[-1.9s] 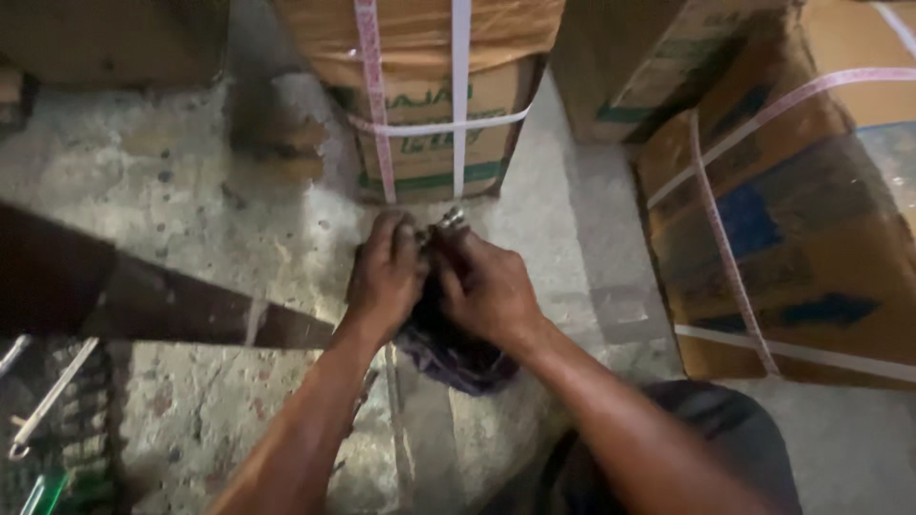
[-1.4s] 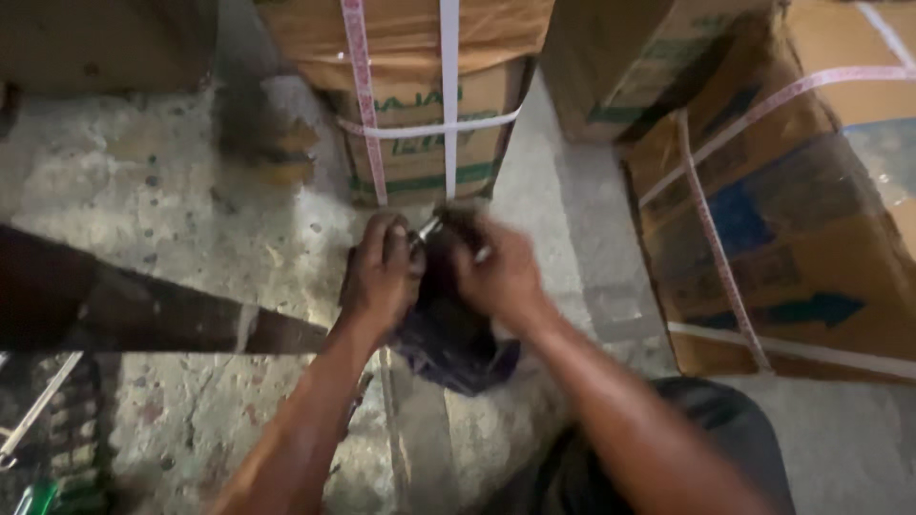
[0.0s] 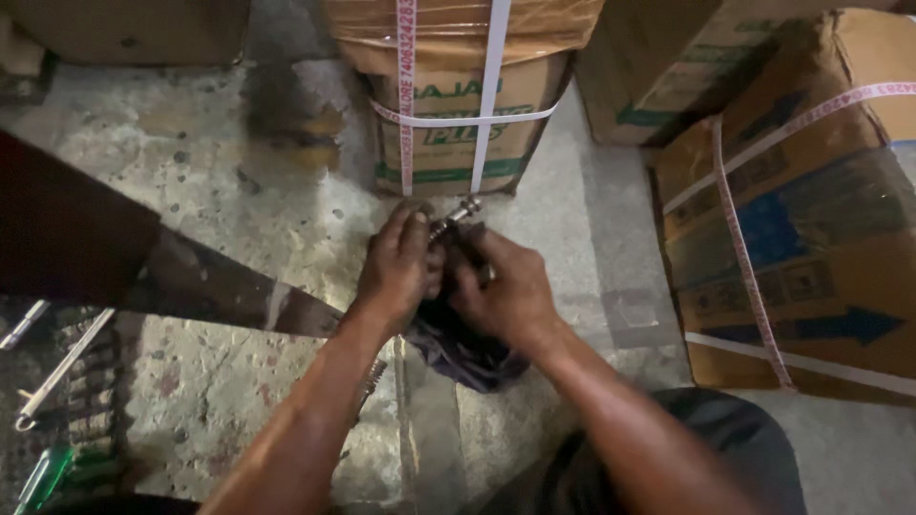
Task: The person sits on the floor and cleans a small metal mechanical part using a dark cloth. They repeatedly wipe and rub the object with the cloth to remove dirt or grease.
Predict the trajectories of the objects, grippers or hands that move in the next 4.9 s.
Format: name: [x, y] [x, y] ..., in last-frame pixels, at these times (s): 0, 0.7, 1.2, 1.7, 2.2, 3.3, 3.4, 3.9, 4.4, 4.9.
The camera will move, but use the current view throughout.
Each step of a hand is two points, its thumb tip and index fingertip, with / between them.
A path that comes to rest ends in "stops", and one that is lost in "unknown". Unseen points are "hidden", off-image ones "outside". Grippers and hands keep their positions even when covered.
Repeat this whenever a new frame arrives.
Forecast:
small piece of dark emery cloth: [465, 237] [481, 205] [486, 210] hidden hidden [507, 206] [479, 209] [463, 236] [477, 207] [481, 211]
left hand: [420, 216]/[437, 211] [419, 218]/[436, 218] [415, 219]/[430, 221] [428, 215]/[442, 226] [430, 218]/[444, 225] [439, 232]/[440, 215] [442, 229]/[439, 213] [446, 224]/[449, 219] [440, 226]/[443, 232] [436, 220]/[441, 243]
right hand: [460, 248]/[457, 220] [472, 228]/[466, 202] [484, 225]/[476, 204] [477, 432]/[425, 392] [540, 503]/[485, 433] [509, 218]/[502, 197] [495, 228]/[490, 206] [478, 244]/[474, 218] [482, 244]/[478, 226] [473, 236]/[474, 215]

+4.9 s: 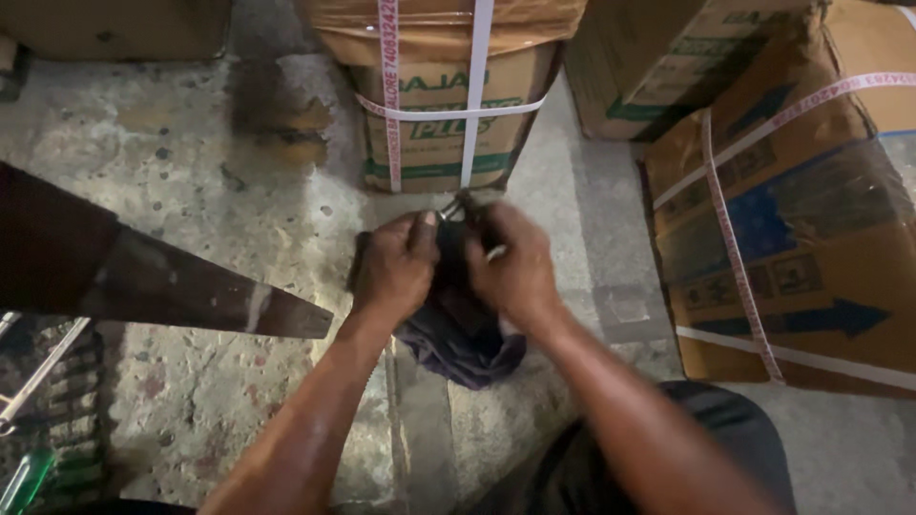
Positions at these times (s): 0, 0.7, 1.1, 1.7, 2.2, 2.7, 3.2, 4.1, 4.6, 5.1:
small metal piston with spring: [445, 213] [447, 211] [448, 214] [447, 213] [448, 211] [442, 219] [439, 208] [447, 212] [440, 219] [435, 251]
small piece of dark emery cloth: [471, 207] [453, 234] [463, 226] [475, 203] [460, 231] [473, 208] [471, 202] [461, 231] [457, 228] [476, 262]
left hand: [426, 217]/[431, 240] [429, 224]/[431, 211] [433, 227]/[436, 222] [436, 225]/[438, 220] [431, 217]/[433, 233] [427, 219]/[435, 243] [430, 225]/[431, 211] [433, 221]/[434, 215] [430, 220]/[438, 220] [424, 253]/[426, 248]
right hand: [463, 233]/[464, 212] [473, 238]/[469, 219] [467, 235]/[467, 214] [466, 230]/[464, 208] [474, 237]/[475, 218] [465, 240]/[464, 214] [462, 225]/[462, 202] [471, 234]/[469, 213] [459, 234]/[459, 211] [490, 281]/[484, 263]

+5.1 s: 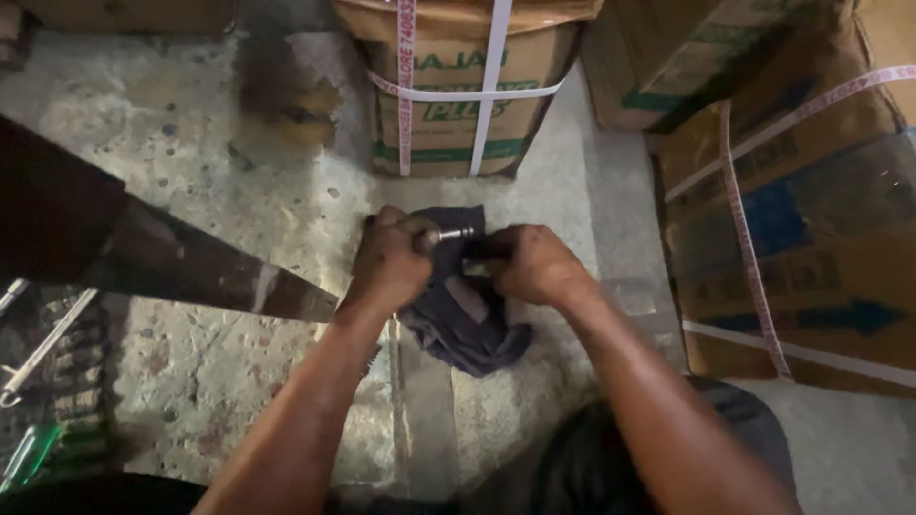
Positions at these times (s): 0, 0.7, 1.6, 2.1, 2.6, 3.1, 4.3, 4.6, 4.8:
small metal piston with spring: [441, 236] [435, 249] [482, 220] [478, 214] [478, 214] [471, 204] [476, 215] [470, 208] [473, 219]
small piece of dark emery cloth: [482, 249] hidden [525, 178] [514, 181] [498, 198] [477, 212] [488, 209] [474, 221] [478, 229]
left hand: [430, 237]/[432, 233] [426, 263]/[418, 245] [489, 237]/[470, 174] [481, 234]/[466, 163] [483, 236]/[464, 162] [474, 241]/[464, 157] [472, 235]/[478, 170] [458, 230]/[465, 156] [453, 233]/[476, 167]
right hand: [496, 268]/[490, 250] [469, 300]/[484, 276] [537, 190]/[518, 166] [531, 187]/[507, 171] [503, 212]/[493, 189] [468, 231]/[478, 205] [499, 219]/[485, 198] [483, 243]/[475, 198] [466, 275]/[478, 199]

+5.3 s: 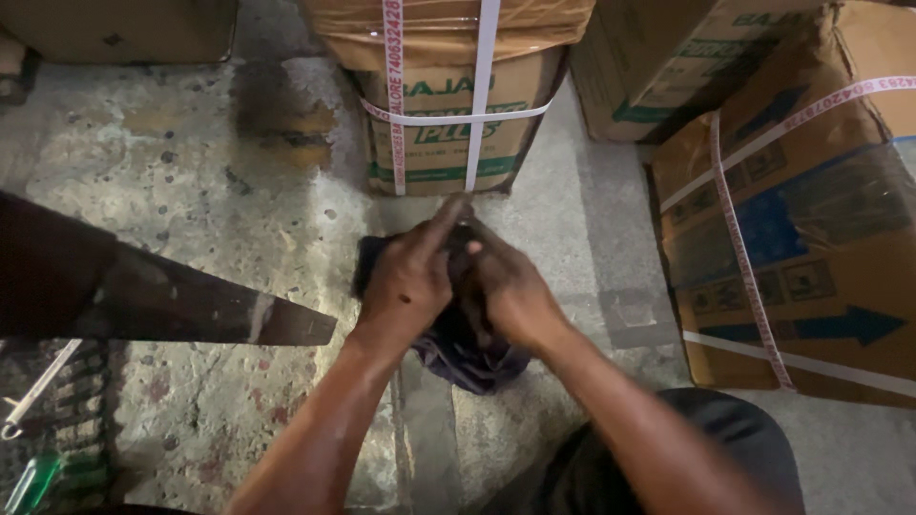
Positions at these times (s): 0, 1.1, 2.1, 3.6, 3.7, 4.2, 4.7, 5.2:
small metal piston with spring: [465, 233] [462, 230] [447, 235] [462, 247] [459, 246] [443, 239] [410, 207] [423, 218]
small piece of dark emery cloth: [469, 243] [495, 217] [470, 239] [484, 216] [467, 245] [468, 243] [411, 350] [432, 296]
left hand: [440, 246]/[464, 190] [457, 233]/[456, 179] [433, 220]/[424, 195] [447, 232]/[440, 213] [437, 225]/[430, 204] [420, 212]/[419, 198] [375, 197]/[372, 177] [382, 200]/[389, 183]
right hand: [483, 248]/[468, 222] [510, 222]/[512, 198] [481, 231]/[489, 208] [478, 224]/[475, 221] [475, 224]/[471, 213] [460, 258]/[465, 252] [457, 299]/[454, 279] [450, 314]/[450, 305]

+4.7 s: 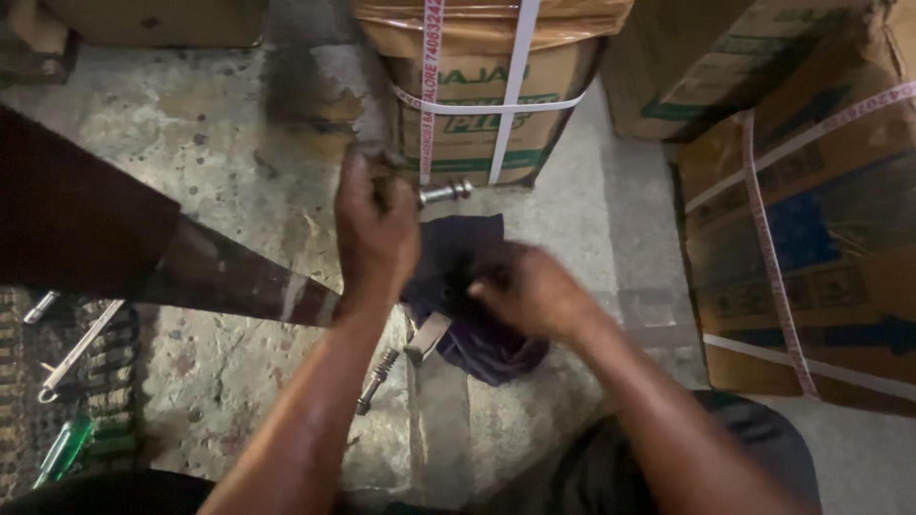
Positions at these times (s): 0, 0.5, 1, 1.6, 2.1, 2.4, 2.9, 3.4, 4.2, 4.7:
small metal piston with spring: [434, 195] [446, 206] [466, 220] [483, 234] [491, 225] [494, 226] [478, 219] [489, 230] [482, 231] [476, 223]
small piece of dark emery cloth: [426, 338] [450, 285] [504, 229] [509, 231] [522, 217] [528, 215] [503, 225] [519, 230] [505, 238] [516, 248]
left hand: [399, 183]/[398, 163] [406, 187]/[414, 169] [440, 202]/[442, 187] [474, 213]/[465, 195] [488, 234]/[480, 212] [486, 225]/[478, 212] [453, 204]/[452, 197] [478, 212]/[476, 207] [466, 207]/[467, 207] [447, 197]/[446, 204]
right hand: [475, 289]/[472, 269] [467, 304]/[467, 294] [502, 226]/[510, 215] [513, 199]/[519, 205] [509, 205]/[523, 211] [512, 211]/[529, 226] [491, 223]/[508, 230] [511, 218]/[527, 226] [499, 219]/[519, 231] [519, 229]/[528, 243]

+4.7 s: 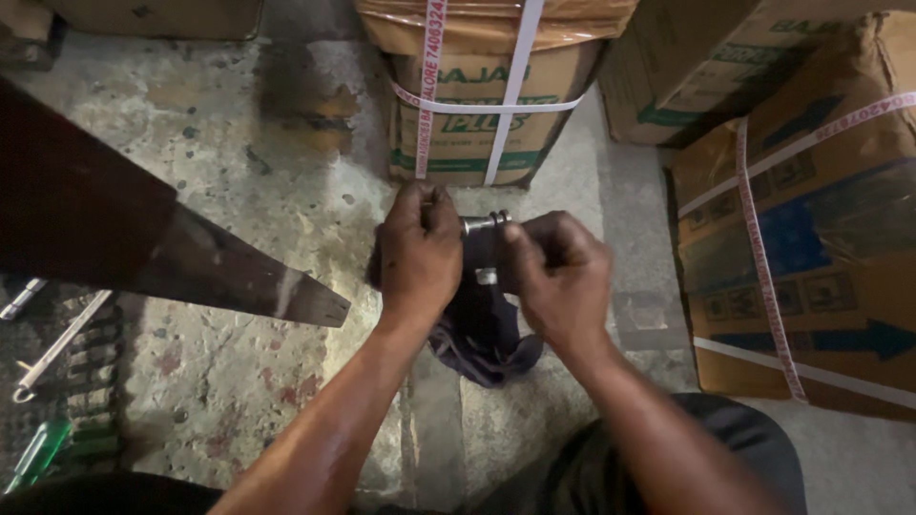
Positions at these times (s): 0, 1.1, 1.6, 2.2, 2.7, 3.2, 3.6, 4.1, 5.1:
small metal piston with spring: [472, 225] [487, 236] [488, 235] [482, 233] [477, 232] [467, 219] [486, 228] [478, 227] [478, 229]
small piece of dark emery cloth: [512, 250] [520, 238] [518, 231] [504, 244] [498, 260] [519, 246] [516, 235] [505, 249] [508, 235]
left hand: [443, 198]/[442, 205] [476, 226]/[467, 212] [475, 227]/[468, 212] [473, 219]/[468, 212] [455, 205]/[453, 200] [436, 197]/[443, 193] [472, 195]/[481, 209] [464, 194]/[468, 215] [453, 200]/[451, 212]
right hand: [516, 232]/[524, 245] [509, 213]/[525, 233] [507, 209]/[519, 233] [500, 211]/[515, 228] [483, 248]/[500, 257] [526, 225]/[538, 232] [513, 219]/[518, 220] [516, 224]/[533, 243] [511, 207]/[523, 230]

